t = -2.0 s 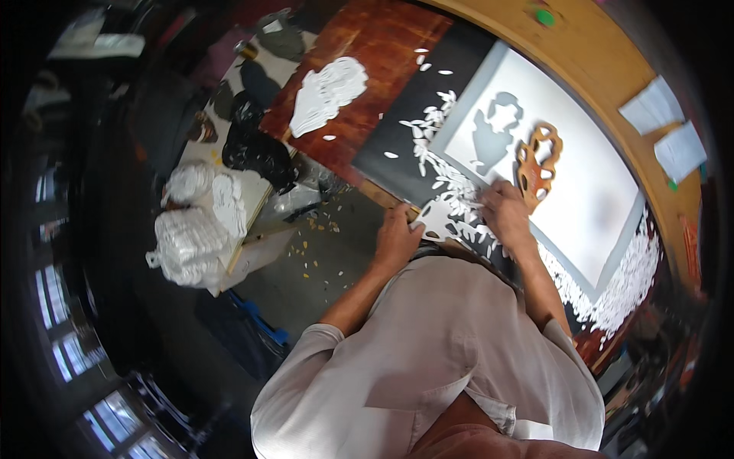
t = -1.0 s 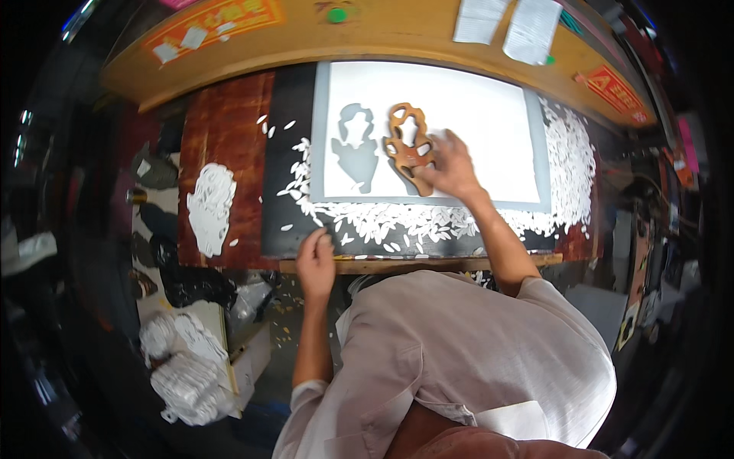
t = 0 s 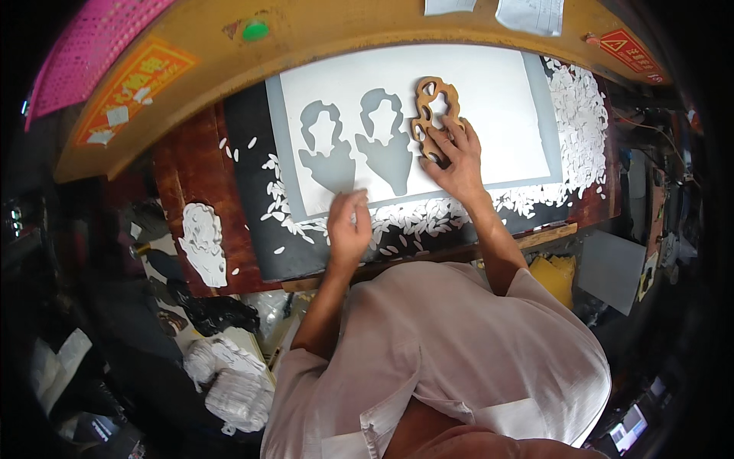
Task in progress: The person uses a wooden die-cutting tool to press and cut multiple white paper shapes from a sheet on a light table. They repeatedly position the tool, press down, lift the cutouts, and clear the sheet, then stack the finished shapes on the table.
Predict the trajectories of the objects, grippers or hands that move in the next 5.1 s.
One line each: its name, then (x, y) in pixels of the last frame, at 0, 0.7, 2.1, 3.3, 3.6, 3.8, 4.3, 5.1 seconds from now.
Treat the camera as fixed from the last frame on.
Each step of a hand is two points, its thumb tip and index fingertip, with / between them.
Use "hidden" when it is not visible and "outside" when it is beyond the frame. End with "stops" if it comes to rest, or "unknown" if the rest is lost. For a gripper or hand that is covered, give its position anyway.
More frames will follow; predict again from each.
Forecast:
wooden cutting die: (437, 119) hidden (447, 125) (564, 147) (559, 147) (558, 164) stops
red-brown sliding press table with cutting mat: (390, 161) (419, 107) (409, 152) stops
left hand: (361, 204)/(363, 194) (411, 141)/(408, 140) (431, 161)/(436, 177) (452, 176)/(443, 152) (466, 178)/(452, 166) (460, 171)/(445, 165) (458, 174)/(452, 170) (416, 179)/(407, 165)
right hand: (429, 153)/(436, 126) (577, 75)/(586, 63) (425, 163)/(427, 131) (546, 163)/(564, 139) (533, 157)/(540, 136) (478, 150)/(473, 133) (428, 125)/(424, 122) (438, 169)/(427, 160)

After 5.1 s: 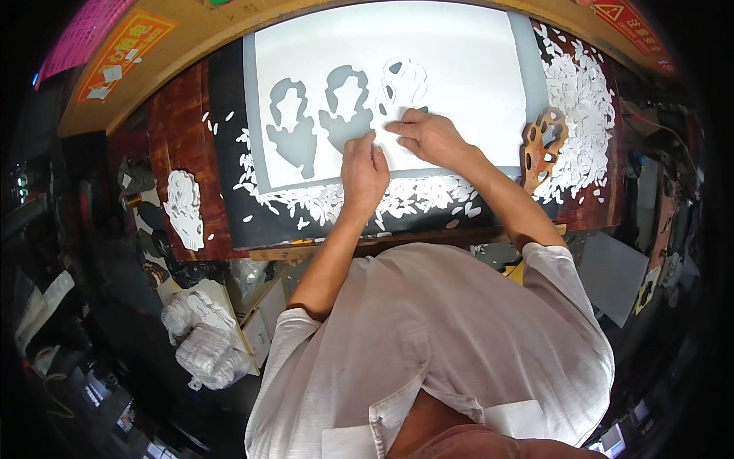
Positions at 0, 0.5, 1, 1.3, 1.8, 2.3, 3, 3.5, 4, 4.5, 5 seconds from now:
wooden cutting die: (541, 149) (541, 149) (541, 149) (541, 149) (541, 149) (541, 149) (541, 149) (546, 144) (538, 134) (523, 102) (455, 80)
white paper cutout: (403, 106) (402, 105) (403, 100) (404, 100) (409, 106) (478, 35) (156, 186) (186, 203) stops
left hand: (379, 150)/(372, 135) (390, 145)/(373, 141) (391, 131)/(398, 132) (393, 126)/(395, 132) (395, 119)/(409, 126) (380, 128)/(358, 118) (162, 193)/(167, 174) (260, 203)/(262, 196) (446, 173)/(452, 163) (360, 208)/(363, 200) (367, 210)/(368, 202)
right hand: (403, 141)/(392, 131) (403, 135)/(395, 127) (405, 147)/(398, 124) (405, 142)/(404, 136) (428, 156)/(419, 128) (514, 37)/(510, 30) (440, 151)/(435, 136) (534, 158)/(549, 141) (513, 159)/(530, 140) (519, 136)/(522, 126) (450, 120)/(458, 94)

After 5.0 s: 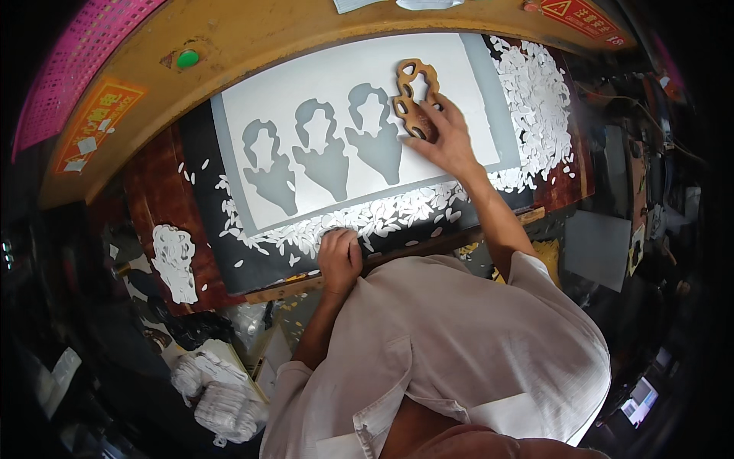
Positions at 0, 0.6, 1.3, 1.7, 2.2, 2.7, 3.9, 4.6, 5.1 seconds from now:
wooden cutting die: (417, 100) (417, 107) (444, 136) (444, 136) (444, 136) (444, 136) (444, 95) (418, 101) (395, 73)
red-brown sliding press table with cutting mat: (356, 154) (356, 154) (389, 166) (429, 156) (436, 148) (381, 170) (385, 144) (385, 144) (404, 137)
left hand: (354, 240)/(354, 232) (356, 243)/(355, 236) (363, 229)/(361, 224) (375, 198)/(366, 201) (366, 213)/(355, 214) (404, 218)/(402, 213) (426, 175)/(421, 177) (422, 172)/(417, 173) (454, 180)/(450, 176)
right hand: (418, 138)/(422, 112) (411, 141)/(412, 122) (494, 156)/(509, 136) (474, 187)/(474, 174) (455, 196)/(458, 196) (445, 166)/(454, 141) (450, 128)/(452, 104) (472, 128)/(481, 110) (532, 121)/(559, 100)

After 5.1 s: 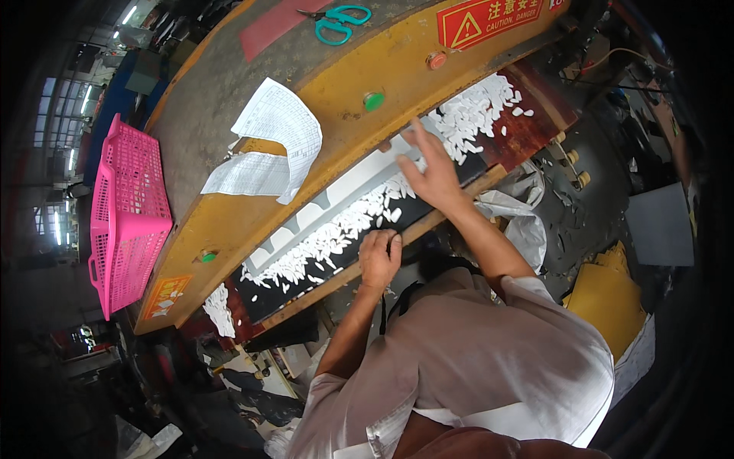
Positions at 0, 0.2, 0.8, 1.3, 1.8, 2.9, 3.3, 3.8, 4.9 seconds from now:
wooden cutting die: (385, 147) (385, 147) (385, 147) (385, 147) (419, 143) (448, 149) (428, 157) stops
large white paper sheet: (333, 193) (333, 193) (333, 193) (333, 193) (333, 193) (327, 211) (332, 218) (336, 227) (312, 257)
red-brown sliding press table with cutting mat: (361, 212) (327, 171) (334, 174) (343, 213) (364, 227) stops
left hand: (391, 234)/(388, 232) (336, 161)/(332, 168) (341, 170)/(333, 174) (354, 219)/(350, 220) (398, 214)/(394, 216) (404, 240)/(400, 240) (378, 260)/(391, 261) (377, 271)/(382, 262) (390, 275)/(406, 286)
right hand: (402, 156)/(414, 118) (314, 95)/(313, 62) (360, 147)/(363, 145) (351, 172)/(351, 147) (385, 165)/(380, 146) (458, 178)/(448, 157) (376, 205)/(365, 196) (391, 253)/(377, 244) (377, 229)/(379, 228)

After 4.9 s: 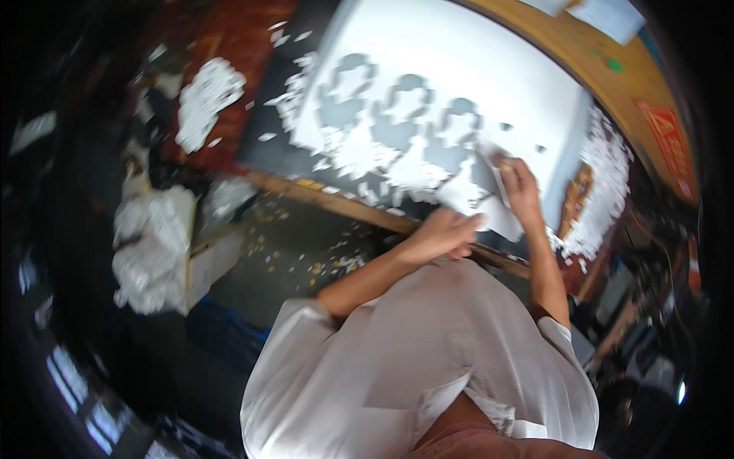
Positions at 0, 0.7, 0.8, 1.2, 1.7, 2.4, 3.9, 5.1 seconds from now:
large white paper sheet: (436, 109) (473, 107) stops
white paper cutout: (493, 172) (493, 172) (493, 172) (495, 172) (500, 174) (511, 160) (503, 157) (513, 162)
left hand: (484, 218)/(471, 234) (489, 197)/(485, 205) (487, 184)/(479, 186) (498, 156)/(494, 158) (495, 156)/(492, 161) (504, 163)/(497, 176) (500, 198)/(491, 195) (516, 185)/(505, 186)
right hand: (504, 168)/(501, 166) (563, 127)/(555, 133) (532, 177)/(527, 180) (509, 150)/(504, 139) (505, 154)/(508, 152) (504, 184)/(503, 181) (523, 206)/(522, 198) (521, 208)/(522, 207)

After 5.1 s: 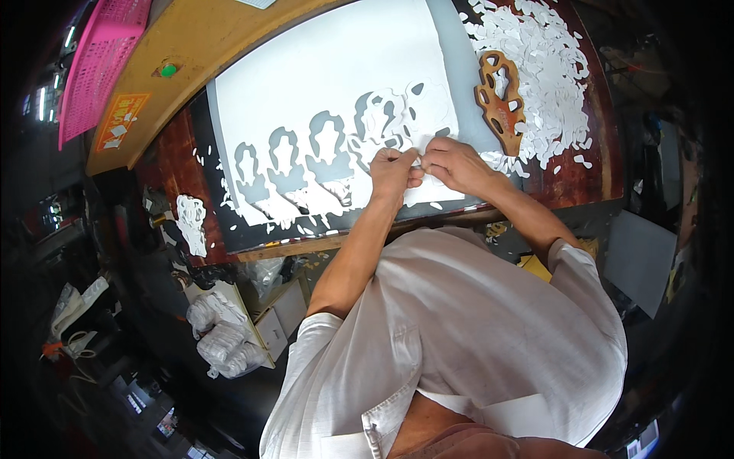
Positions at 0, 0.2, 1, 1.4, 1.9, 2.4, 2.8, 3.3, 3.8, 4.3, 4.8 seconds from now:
white paper cutout: (387, 130) (387, 130) (387, 130) (387, 130) (387, 130) (388, 150) (388, 134) outside (250, 174) (263, 192) (248, 206)
white paper cutout: (424, 129) (419, 135) (421, 136) outside (353, 142) (372, 147) (367, 141) outside (206, 194) (220, 214) (209, 230)
left hand: (415, 148)/(406, 156) (417, 151)/(408, 159) (424, 161)/(429, 160) (422, 164)/(429, 162) (372, 182)/(376, 180) (375, 167)/(381, 170) (376, 159)/(387, 163) (330, 162)/(358, 147) (229, 194)/(251, 180) (270, 216)/(274, 204) (215, 236)/(192, 231)
right hand: (431, 167)/(430, 165) (429, 180)/(432, 178) (455, 176)/(444, 146) outside (392, 142)/(374, 133) (405, 189)/(376, 158) (400, 148)/(392, 133) outside (228, 155)/(230, 140) (239, 172)/(237, 165) (226, 185)/(224, 179)

